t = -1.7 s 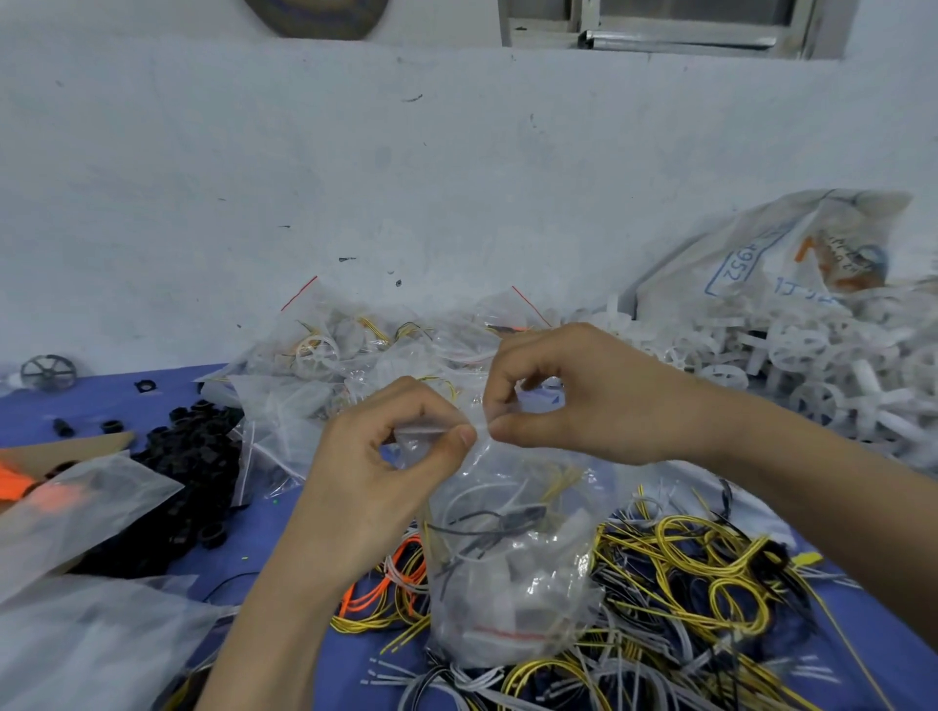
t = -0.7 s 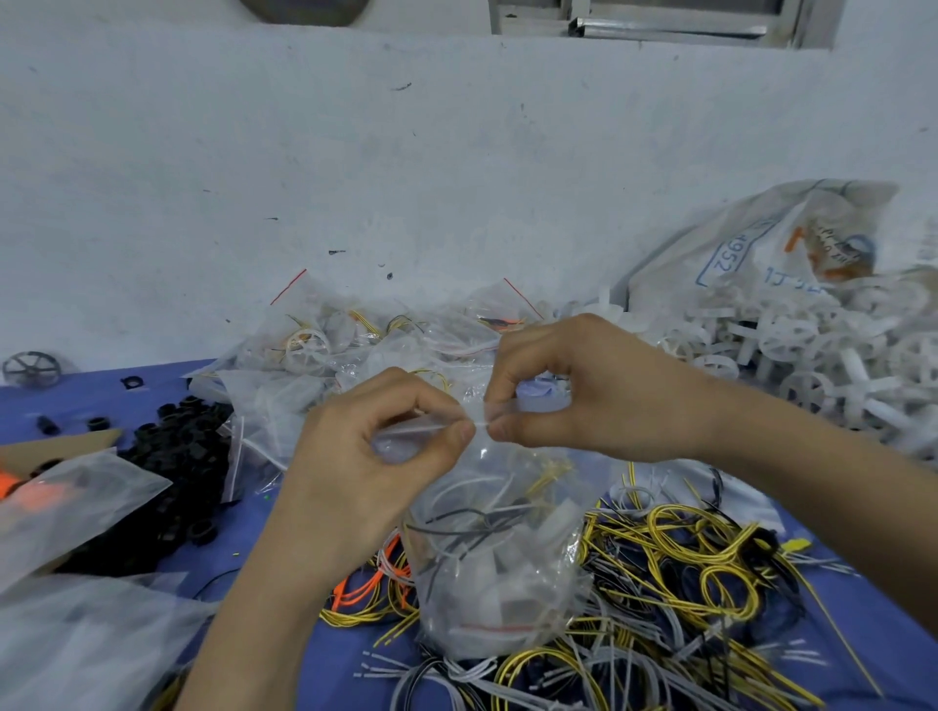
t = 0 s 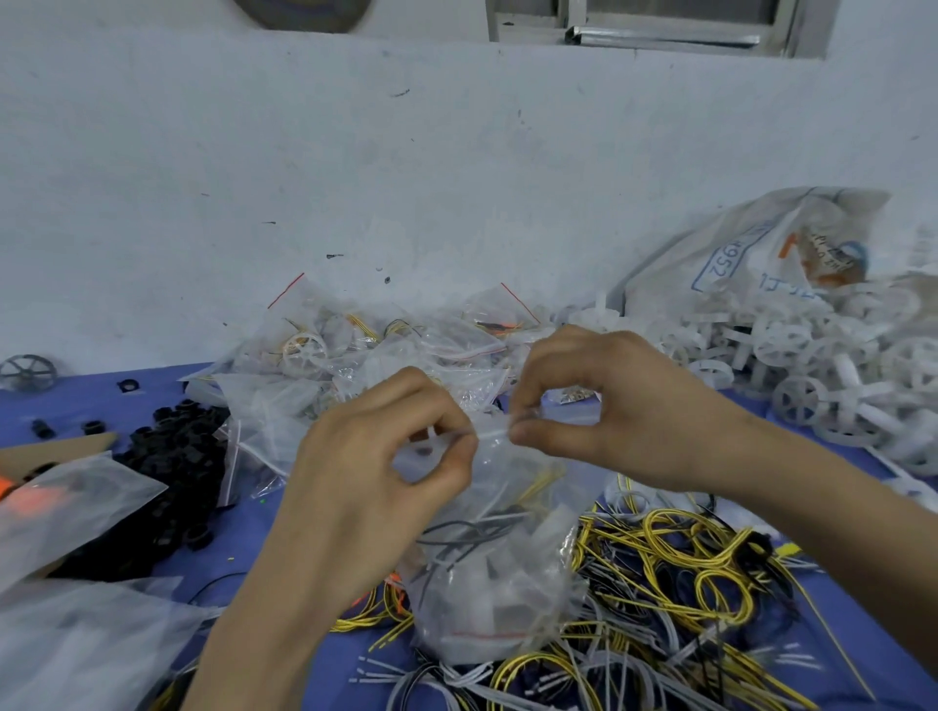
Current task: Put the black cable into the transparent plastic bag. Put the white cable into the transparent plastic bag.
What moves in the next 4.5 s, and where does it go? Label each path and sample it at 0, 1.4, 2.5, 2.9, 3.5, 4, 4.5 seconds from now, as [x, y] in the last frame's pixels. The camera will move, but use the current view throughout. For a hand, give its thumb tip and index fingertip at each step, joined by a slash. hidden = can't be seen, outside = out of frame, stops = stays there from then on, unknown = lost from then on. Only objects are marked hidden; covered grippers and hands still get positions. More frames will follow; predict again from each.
filled clear zip bag of parts: [491, 557] [493, 512] [492, 500] [491, 498] [456, 473] [450, 357] [450, 357]
transparent bag with red zip line: hidden hidden hidden hidden hidden [68, 603] [89, 528]
left hand: [470, 437]/[464, 454] [459, 409]/[459, 426] [473, 424]/[450, 449] [397, 424]/[358, 447] [212, 455]/[209, 485] [106, 614]/[121, 551] [191, 550]/[212, 491]
right hand: [505, 434]/[512, 434] [481, 424]/[498, 430] [548, 411]/[518, 413] [567, 407]/[557, 437] [477, 419]/[462, 434] [493, 375]/[449, 378] [487, 383]/[442, 382]

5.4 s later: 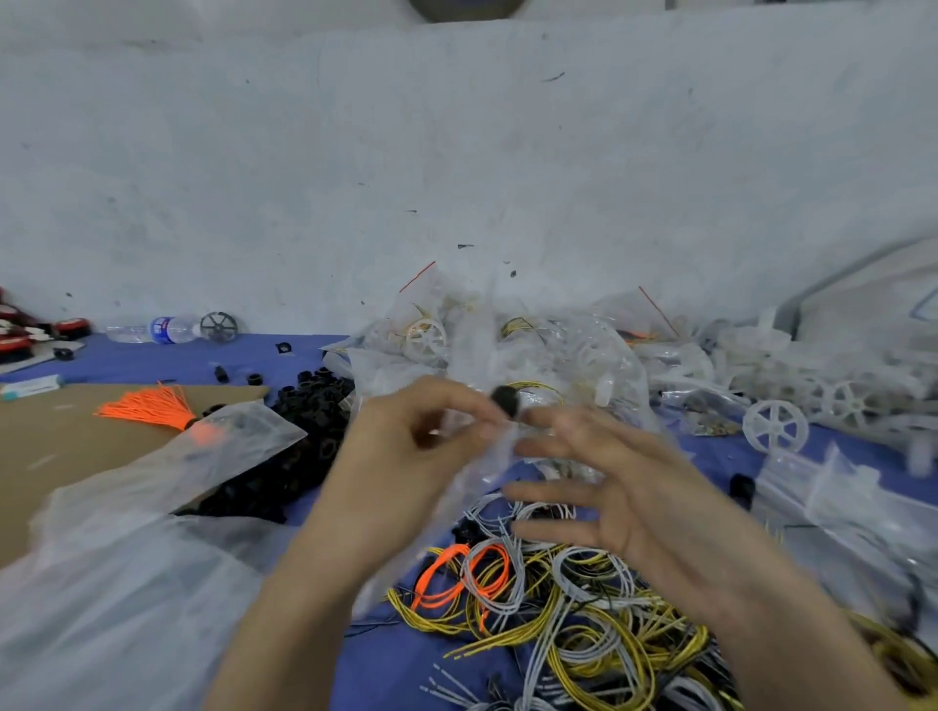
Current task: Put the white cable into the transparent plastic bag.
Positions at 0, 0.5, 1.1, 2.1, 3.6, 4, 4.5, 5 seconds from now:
transparent bag with red zip line: [454, 498] [556, 526] [570, 474] [574, 425] [357, 380] [394, 381] [410, 397] [487, 425]
small black plastic cap: [504, 400] [613, 416] hidden hidden hidden hidden hidden hidden
coiled white cable: [542, 519] [542, 519] [542, 519] [542, 519] [542, 519] [542, 532] [576, 502] [649, 438]
left hand: [503, 427]/[511, 427] [554, 498]/[597, 384] [474, 418]/[492, 410] [567, 459]/[562, 407] [356, 388]/[314, 335] [402, 395]/[365, 334] [423, 405]/[393, 341] [487, 437]/[478, 353]
right hand: [557, 428]/[513, 424] [555, 438]/[546, 435] [672, 502]/[650, 478] [566, 425]/[562, 486] [587, 461]/[576, 478] [553, 546]/[533, 510] [590, 476]/[586, 484] [651, 410]/[663, 409]

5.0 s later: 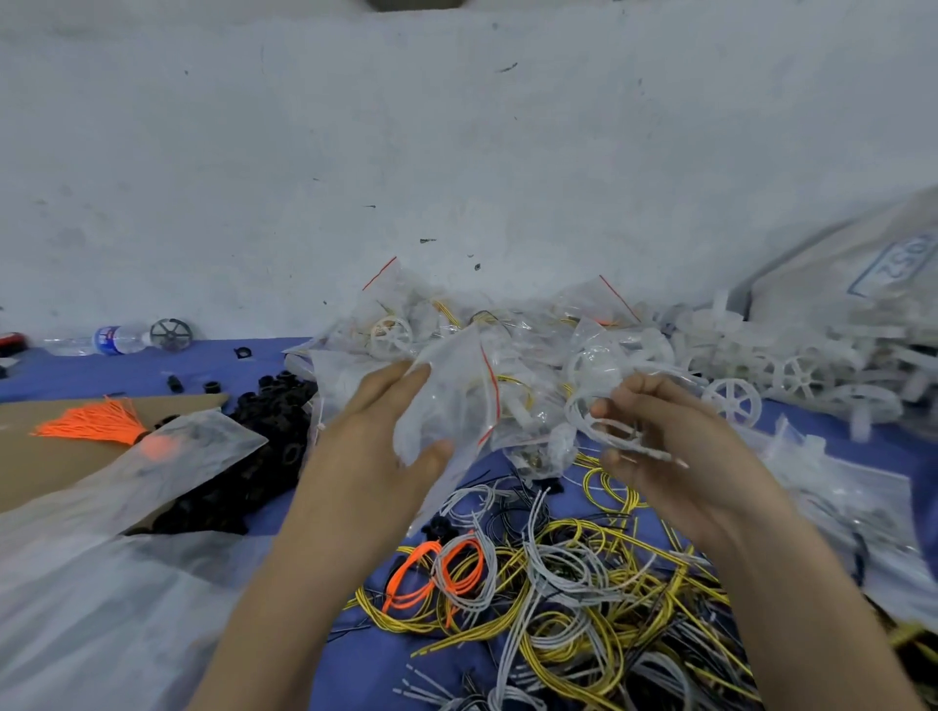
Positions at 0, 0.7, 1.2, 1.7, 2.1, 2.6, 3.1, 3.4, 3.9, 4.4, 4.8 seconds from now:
transparent bag with red zip line: [447, 418] [424, 409] [419, 406] [421, 411] [419, 411] [486, 453] [482, 500] [479, 494] [462, 504] [445, 505] [458, 486]
coiled black cable: hidden hidden hidden [540, 515] [544, 508] [587, 431] [553, 450] [532, 443] [524, 437] [535, 443] [556, 425]
left hand: [447, 430]/[434, 345] [421, 421]/[407, 344] [411, 414]/[400, 338] [410, 414]/[399, 340] [405, 411]/[398, 340] [505, 437]/[498, 395] [511, 454]/[491, 503] [498, 445]/[470, 488] [481, 440]/[469, 482] [470, 463]/[444, 498] [465, 463]/[449, 491]
right hand: [609, 393]/[620, 391] [568, 552]/[587, 548] [623, 455]/[597, 458] [559, 523]/[522, 520] [557, 480]/[545, 480] [587, 400]/[574, 410] [592, 359]/[549, 406] [577, 430]/[546, 441] [578, 446]/[563, 477] [601, 420]/[608, 457] [618, 452]/[604, 465]

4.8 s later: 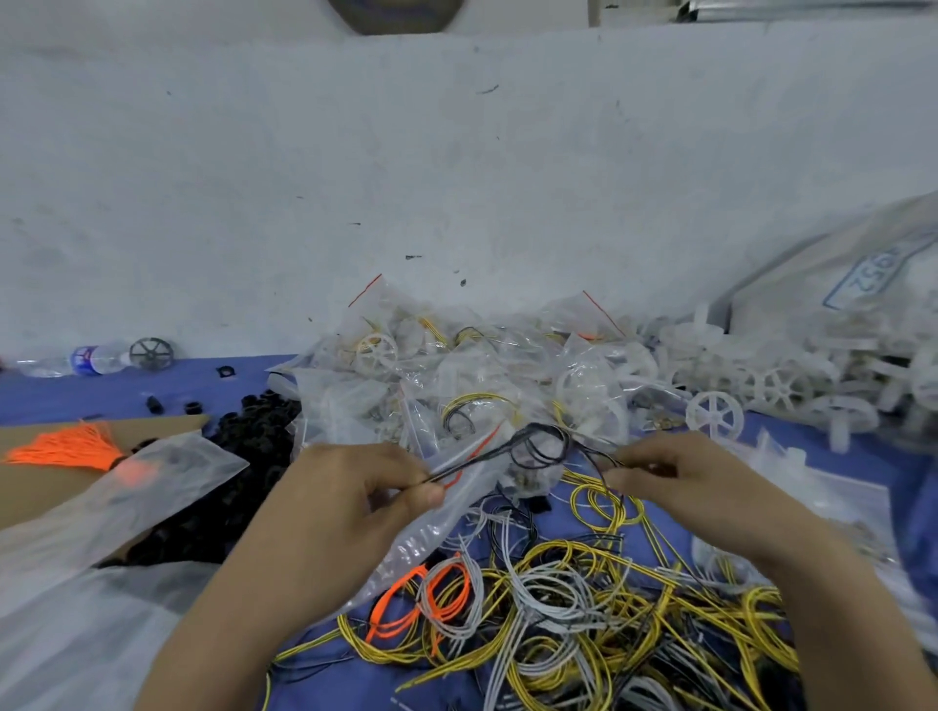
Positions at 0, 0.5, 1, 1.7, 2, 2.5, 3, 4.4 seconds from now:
transparent bag with red zip line: [440, 513] [480, 524] [393, 473] [384, 433] [403, 435] [417, 450] [427, 452] [445, 461]
coiled white cable: hidden hidden [639, 465] [701, 453] [674, 473] [637, 499] [608, 474] hidden
coiled black cable: [539, 447] [546, 525] [609, 441] [659, 411] [601, 430] [592, 463] hidden hidden
left hand: [446, 490]/[431, 517] [491, 486]/[458, 525] [382, 469]/[410, 424] [349, 448]/[389, 389] [362, 450]/[409, 392] [372, 458]/[423, 398] [390, 457]/[440, 402] [420, 457]/[457, 412]
right hand: [602, 471]/[588, 485] [538, 519]/[542, 509] [601, 430]/[593, 380] [668, 404]/[655, 373] [609, 446]/[576, 437] [619, 472]/[585, 421] [568, 502]/[543, 490] [601, 436]/[600, 451]

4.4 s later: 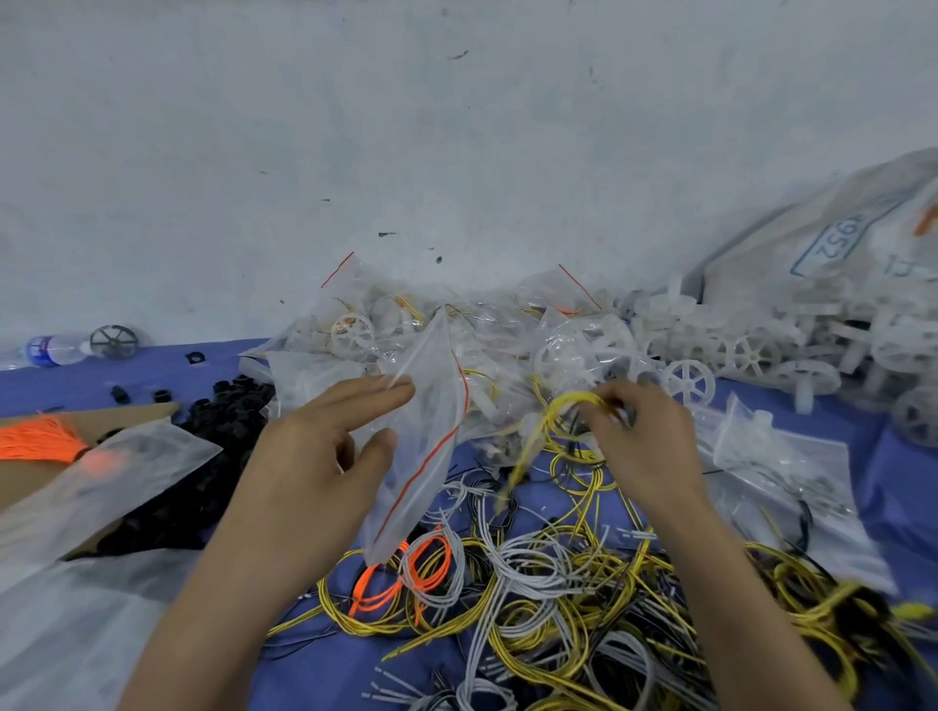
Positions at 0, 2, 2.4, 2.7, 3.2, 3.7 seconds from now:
transparent bag with red zip line: [418, 432] [565, 477] [427, 431] [383, 451] [341, 455] [409, 421]
coiled yellow cable: [569, 422] hidden [444, 482] [422, 494] [386, 489] [399, 502]
small clear packet of hardware: [508, 442] [508, 442] [508, 442] [508, 442] [502, 444] [551, 294]
left hand: [393, 429]/[428, 382] [596, 599]/[715, 484] [346, 424]/[366, 327] [276, 452]/[294, 394] [223, 448]/[236, 393] [356, 431]/[367, 331]

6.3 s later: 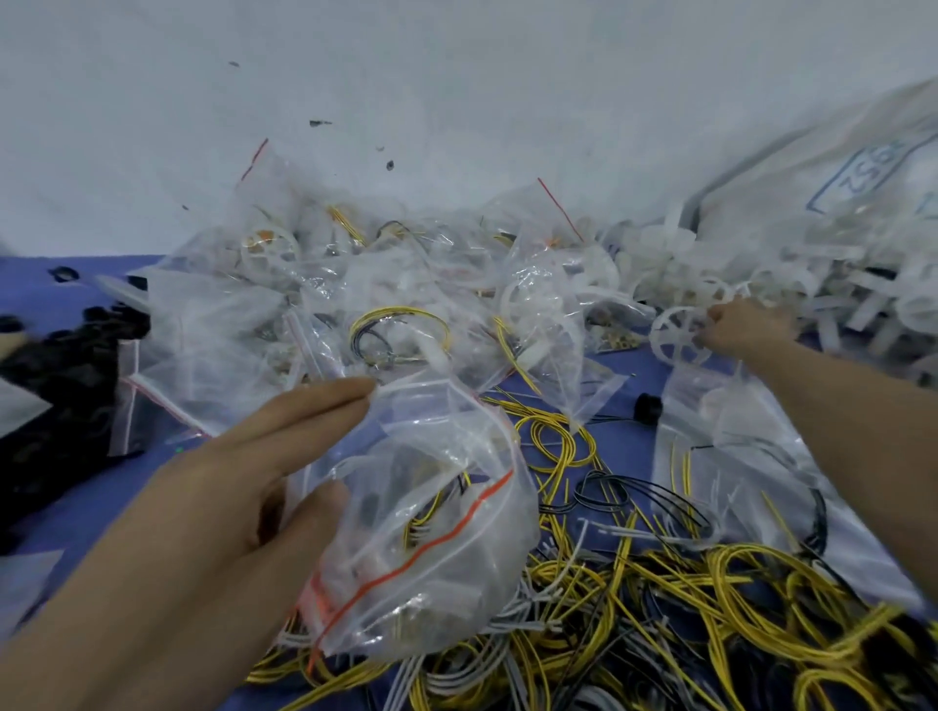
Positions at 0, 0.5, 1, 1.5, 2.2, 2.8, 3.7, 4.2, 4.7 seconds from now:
transparent bag with red zip line: [418, 520] [424, 521] [430, 569] [392, 523] [377, 511] [337, 444] outside [336, 696] [338, 683]
white plastic spoked wheels: [683, 334] [734, 311] hidden [426, 441] [380, 460] [380, 477] [387, 638] [394, 631] [388, 639]
left hand: [360, 490]/[385, 396] [367, 492]/[399, 378] [387, 482]/[435, 278] [372, 464]/[411, 266] [420, 552]/[327, 527] [14, 297]/[79, 319] unknown
right hand: [702, 335]/[711, 336] [770, 298]/[765, 315] unknown

